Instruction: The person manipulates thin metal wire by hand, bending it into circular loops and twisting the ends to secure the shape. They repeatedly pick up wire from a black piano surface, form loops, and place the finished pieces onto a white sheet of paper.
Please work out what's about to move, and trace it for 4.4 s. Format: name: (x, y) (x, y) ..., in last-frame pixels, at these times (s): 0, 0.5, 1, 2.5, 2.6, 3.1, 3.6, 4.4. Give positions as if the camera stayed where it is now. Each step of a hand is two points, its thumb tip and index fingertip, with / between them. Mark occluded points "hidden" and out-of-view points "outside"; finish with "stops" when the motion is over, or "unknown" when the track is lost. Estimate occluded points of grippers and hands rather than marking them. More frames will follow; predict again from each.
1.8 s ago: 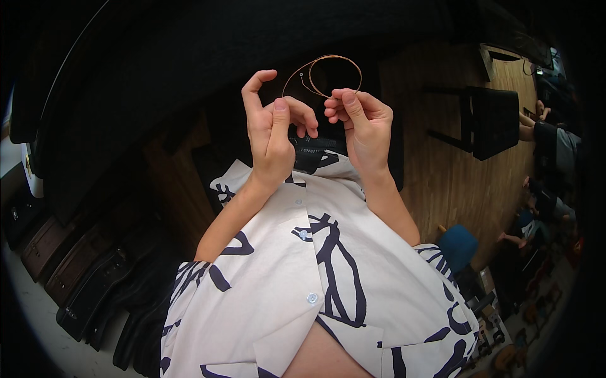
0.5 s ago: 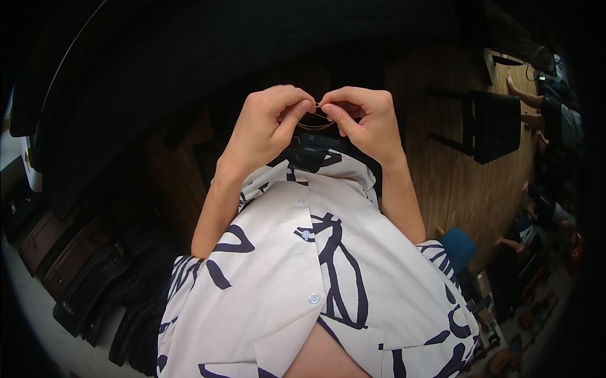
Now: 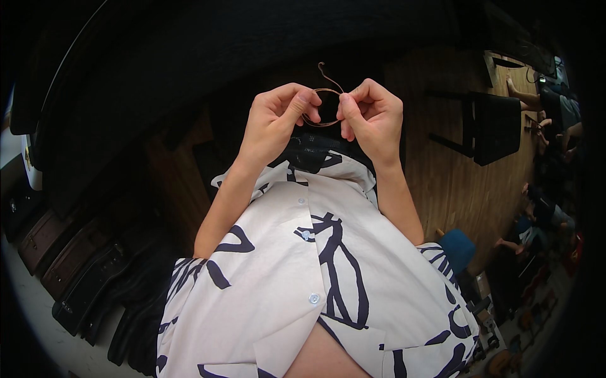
copper-colored wire loop: (323, 106) (319, 111) (324, 113) (311, 125) (311, 125) (307, 115) (309, 37) outside
left hand: (311, 94)/(319, 102) (306, 97)/(314, 83) (317, 107)/(320, 106) (302, 95)/(301, 95) (301, 95)/(301, 95) (297, 105)/(295, 89) (269, 56)/(263, 27) (233, 19)/(236, 14)
right hand: (340, 97)/(345, 107) (337, 103)/(348, 116) (337, 103)/(330, 99) (318, 102)/(311, 98) (317, 102)/(310, 98) (321, 102)/(317, 97) (335, 36)/(335, 33) unknown

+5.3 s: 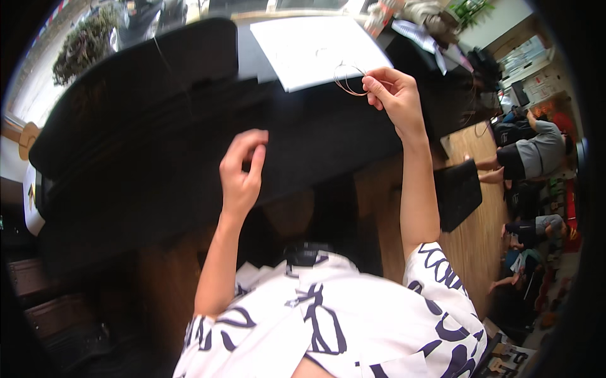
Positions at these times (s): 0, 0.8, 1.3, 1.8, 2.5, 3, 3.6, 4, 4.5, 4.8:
copper-colored wire loop: (353, 80) (336, 206) (340, 202) (342, 201) (347, 203) (346, 145) (362, 53) stops
left hand: (261, 147)/(265, 137) (335, 174)/(330, 200) (341, 182)/(339, 185) (336, 179)/(334, 183) (340, 186)/(339, 193) (334, 143)/(336, 137) (316, 118)/(319, 116) stops
right hand: (365, 79)/(363, 80) (346, 195)/(346, 196) (361, 187)/(356, 198) (357, 189)/(358, 198) (355, 196)/(353, 195) (356, 147)/(356, 147) (366, 57)/(367, 55) (365, 60)/(365, 57) (369, 58)/(368, 46) (375, 57)/(375, 46)

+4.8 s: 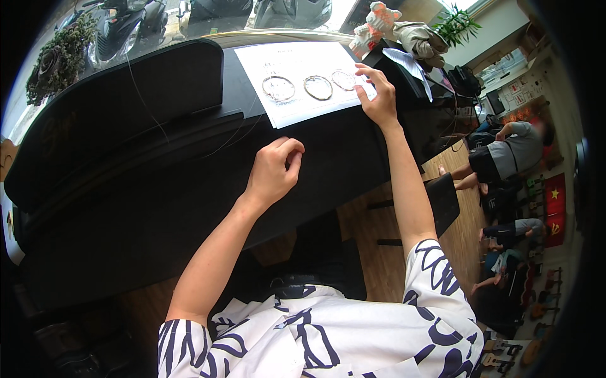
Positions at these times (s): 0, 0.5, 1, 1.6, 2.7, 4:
thin silver wire: (146, 104) (146, 104) (146, 104) (62, 177) (342, 354) (244, 342)
left hand: (299, 153)/(301, 152) (297, 149)/(299, 147) (172, 154)/(156, 149) (96, 219)/(103, 208) (306, 332)/(311, 333) (272, 306)/(280, 303)
right hand: (360, 85)/(360, 73) (319, 159)/(318, 149) (317, 157)/(315, 153) (316, 158)/(313, 156) (316, 320)/(312, 325) (313, 332)/(310, 336)

